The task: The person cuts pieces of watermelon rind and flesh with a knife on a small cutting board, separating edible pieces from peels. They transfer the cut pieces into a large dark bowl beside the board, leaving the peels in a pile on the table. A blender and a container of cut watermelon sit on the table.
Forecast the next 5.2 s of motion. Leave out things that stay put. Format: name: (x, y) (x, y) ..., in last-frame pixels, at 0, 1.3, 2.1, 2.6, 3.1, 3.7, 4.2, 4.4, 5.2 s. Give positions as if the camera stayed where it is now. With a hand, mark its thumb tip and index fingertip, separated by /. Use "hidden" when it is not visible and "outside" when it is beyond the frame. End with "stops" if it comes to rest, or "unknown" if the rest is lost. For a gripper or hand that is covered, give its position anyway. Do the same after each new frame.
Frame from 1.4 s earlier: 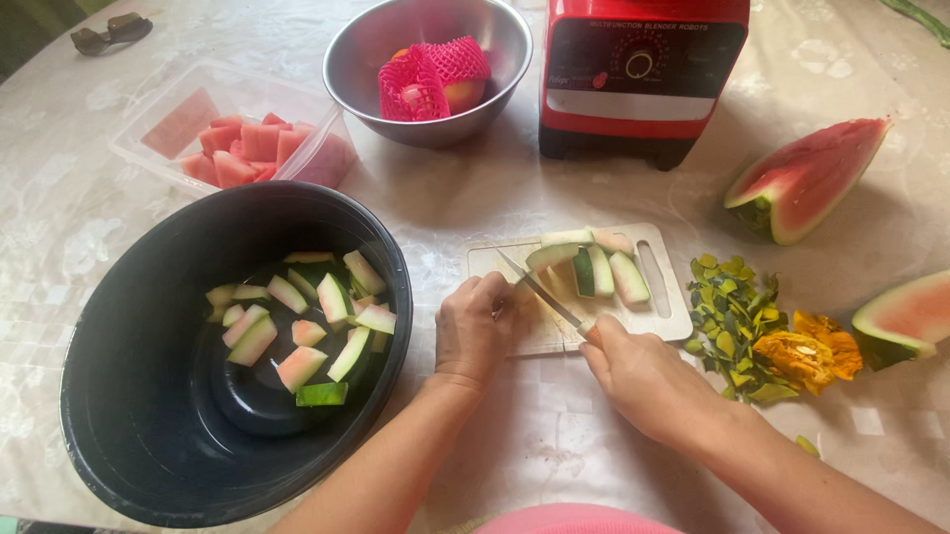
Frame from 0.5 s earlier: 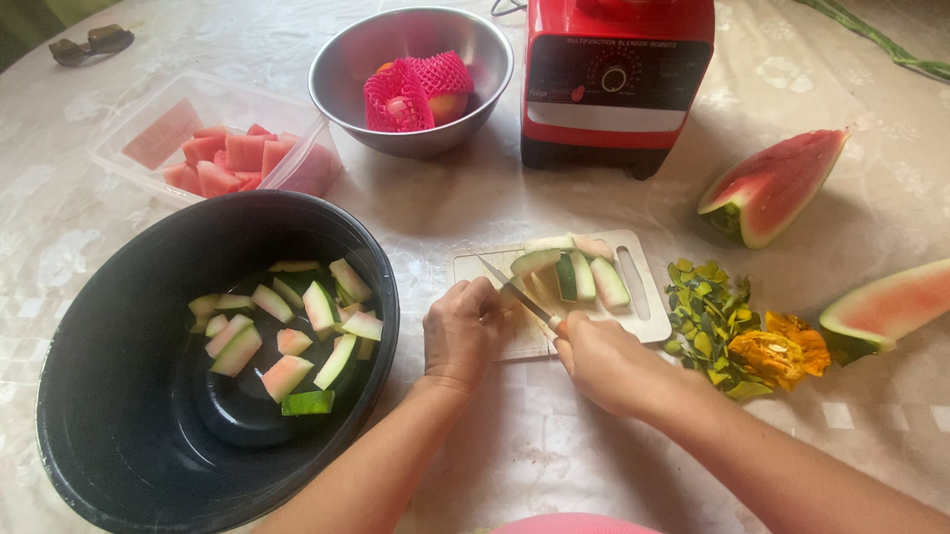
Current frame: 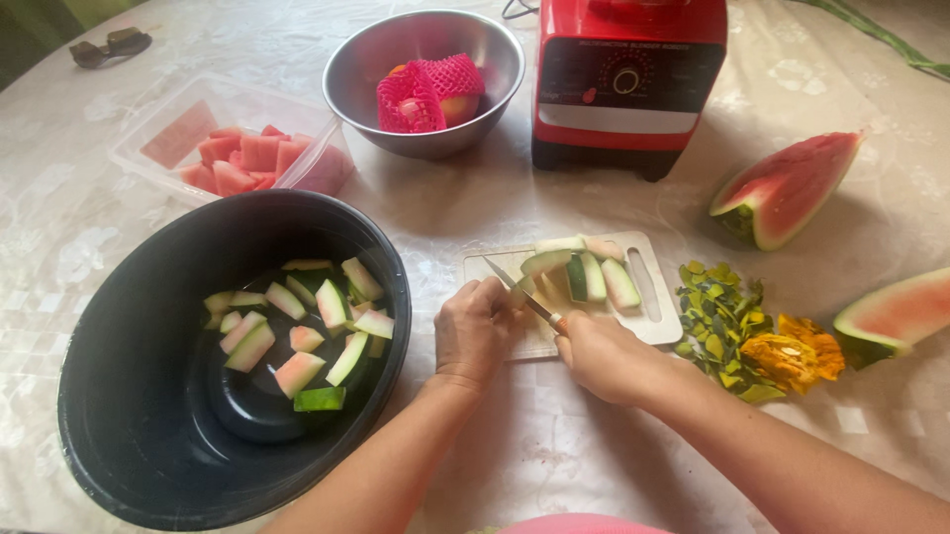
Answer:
small knife with orange-brown handle: (534, 304) (558, 321) (536, 307) (544, 319) (533, 317) (527, 319) (535, 331) (545, 338) (550, 322)
right hand: (552, 338)/(566, 340) (572, 352)/(593, 375) (561, 342)/(584, 347) (575, 361)/(591, 358) (563, 356)/(575, 349) (552, 352)/(567, 350) (564, 369)/(577, 365) (568, 375)/(583, 376) (566, 355)/(588, 369)

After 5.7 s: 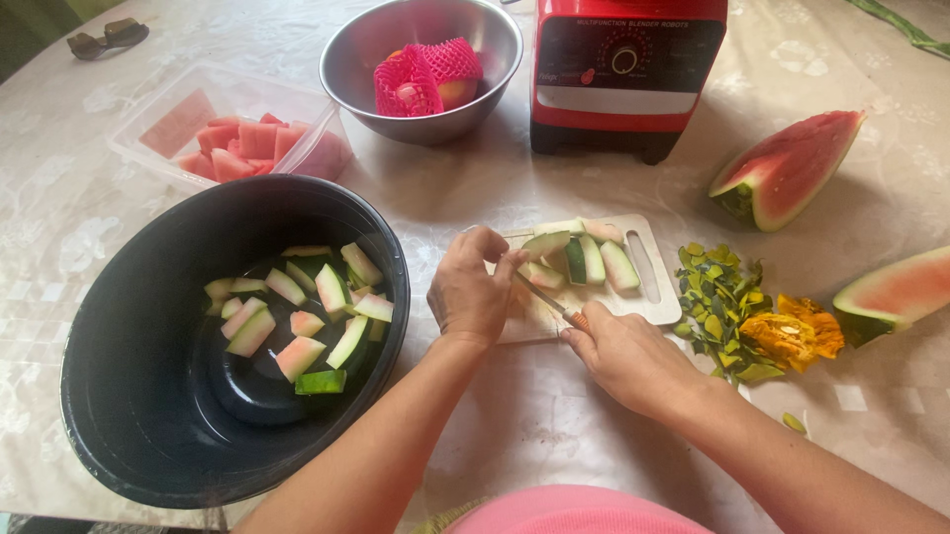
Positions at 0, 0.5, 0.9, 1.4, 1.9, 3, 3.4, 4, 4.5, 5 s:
small knife with orange-brown handle: (546, 298) (528, 298) (535, 309) (526, 308) (521, 308) (533, 324) (529, 322) (525, 324) (577, 271) (593, 209)
short chunk of watermelon rind: (514, 294) (509, 289) (507, 293) (505, 298) (504, 302) (501, 308) (498, 306) (491, 311) (498, 303) hidden
left hand: (519, 250)/(502, 254) (502, 300)/(493, 300) (504, 299)/(492, 302) (508, 303)/(493, 305) (505, 307)/(493, 309) (501, 308)/(492, 313) (497, 306)/(489, 312) (495, 311)/(483, 315) (510, 295)/(490, 280) (534, 299)/(549, 212)
right hand: (566, 332)/(594, 336) (551, 334)/(572, 330) (563, 348)/(576, 343) (556, 345)/(568, 341) (552, 346)/(562, 340) (564, 368)/(578, 363) (559, 363)/(574, 362) (548, 362)/(569, 384) (592, 331)/(621, 334) (612, 301)/(620, 235)

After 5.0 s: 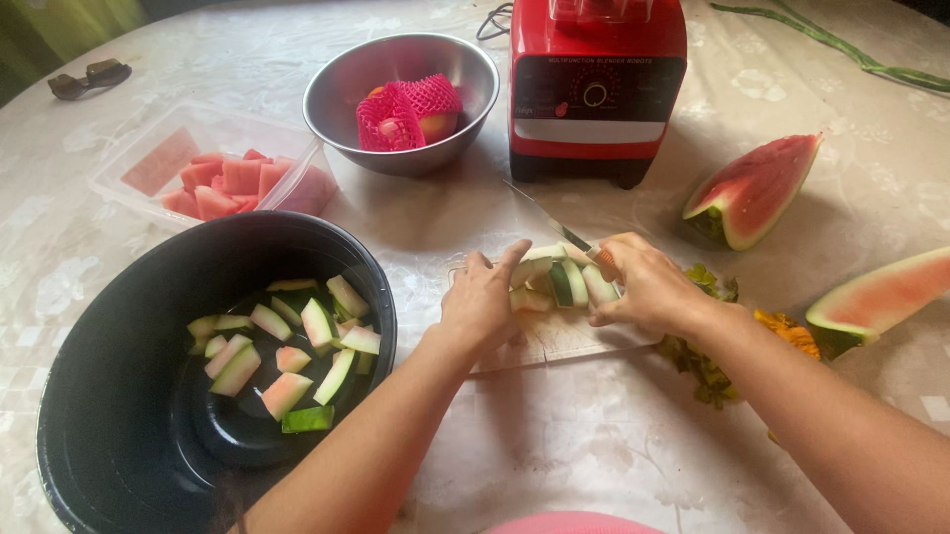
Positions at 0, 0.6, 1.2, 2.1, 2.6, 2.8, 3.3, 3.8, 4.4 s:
small knife with orange-brown handle: (570, 234) (559, 227) (556, 230) (481, 174) (268, 239) (351, 203) (491, 199) (490, 206) (349, 212)
bunch of cut watermelon rind pieces: (561, 282) (555, 282) (555, 289) (483, 267) (310, 336) (324, 358) stops
small dark green rind slice: (560, 285) (555, 289) (527, 248) (527, 248) (527, 248) (527, 248) (523, 241) (521, 240) (372, 299)
left hand: (518, 325)/(527, 239) (540, 320)/(535, 249) (552, 324)/(545, 260) (477, 303)/(465, 235) (315, 380)/(293, 306) (339, 311)/(297, 263) (518, 312)/(525, 279) (508, 290)/(514, 288) (321, 338)/(325, 321)
right hand: (593, 324)/(597, 259) (581, 316)/(579, 265) (570, 326)/(569, 270) (486, 307)/(484, 253) (338, 359)/(347, 303) (383, 305)/(386, 266) (539, 253)/(538, 236) (539, 244)/(535, 233) (375, 305)/(388, 280)

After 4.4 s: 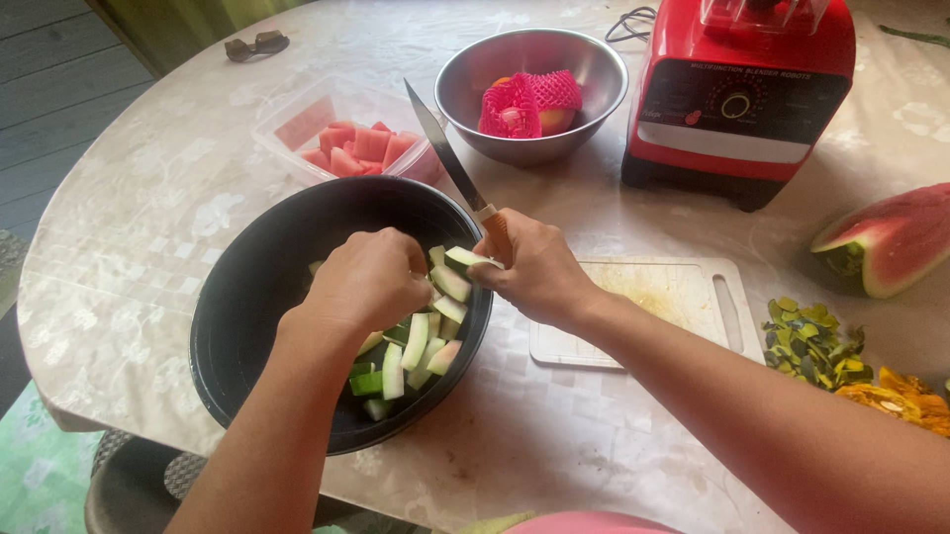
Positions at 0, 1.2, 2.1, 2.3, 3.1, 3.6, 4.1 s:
small knife with orange-brown handle: (462, 179) outside outside outside (678, 261) (594, 235) (668, 201)
long curved watermelon rind: hidden outside outside outside (690, 305) (643, 307) (668, 297)
left hand: (420, 291)/(423, 277) (933, 389)/(933, 350) outside outside (582, 239)/(593, 264) (548, 263)/(567, 248) (618, 301)/(623, 272)
right hand: (470, 270)/(486, 249) outside outside outside (683, 329)/(717, 307) (624, 308)/(633, 285) (658, 288)/(672, 258)

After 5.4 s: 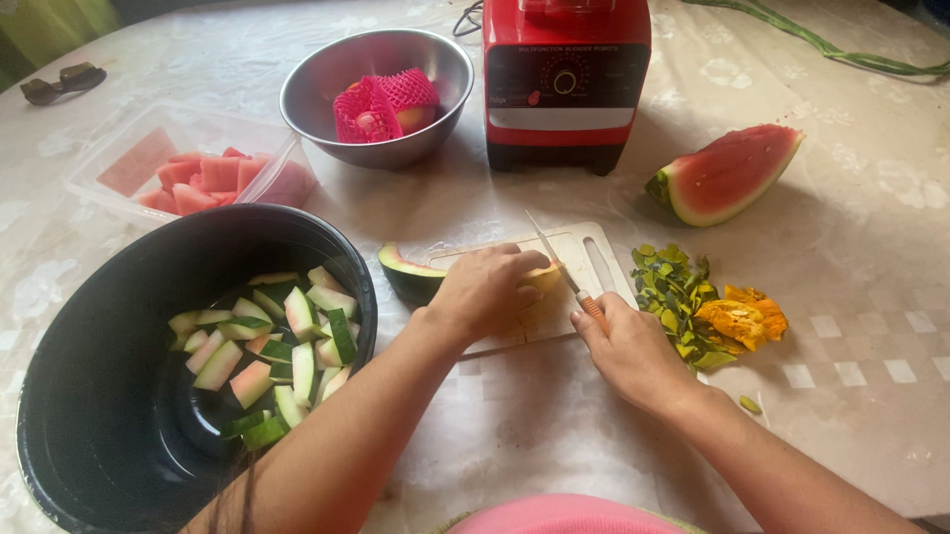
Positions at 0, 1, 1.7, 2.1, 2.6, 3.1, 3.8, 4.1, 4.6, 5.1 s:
small knife with orange-brown handle: (564, 273) (564, 279) (557, 274) (557, 279) (562, 287) (555, 286) (564, 288) (571, 298) (583, 289) (555, 277)
left hand: (536, 291)/(545, 264) (534, 275)/(543, 268) (541, 284)/(543, 276) (531, 285)/(540, 273) (532, 278)/(538, 272) (533, 277)/(539, 270) (531, 280)/(542, 275) (533, 280)/(538, 274) (523, 288)/(529, 270) (523, 282)/(528, 279)
right hand: (576, 315)/(591, 318) (581, 316)/(596, 323) (569, 305)/(581, 325) (565, 308)/(580, 331) (578, 320)/(592, 327) (565, 314)/(579, 319) (576, 317)/(590, 341) (590, 335)/(606, 344) (598, 324)/(614, 325) (569, 305)/(585, 318)

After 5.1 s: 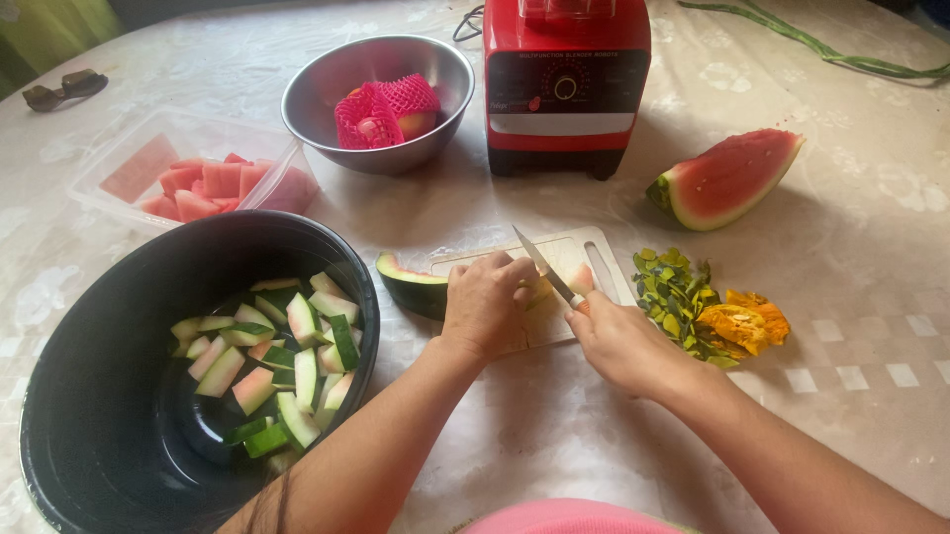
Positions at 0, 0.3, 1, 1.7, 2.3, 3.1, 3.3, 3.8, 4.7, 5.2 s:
small knife with orange-brown handle: (558, 283) (564, 294) (539, 283) (541, 286) (554, 307) (553, 307) (552, 306) (552, 306) (564, 287) (558, 286)
right hand: (572, 312)/(588, 325) (582, 332)/(597, 339) (554, 308)/(566, 329) (550, 315)/(559, 324) (563, 340)/(580, 352) (559, 333)/(568, 348) (565, 337)/(573, 350) (560, 332)/(576, 355) (578, 317)/(587, 311) (578, 322)/(590, 323)

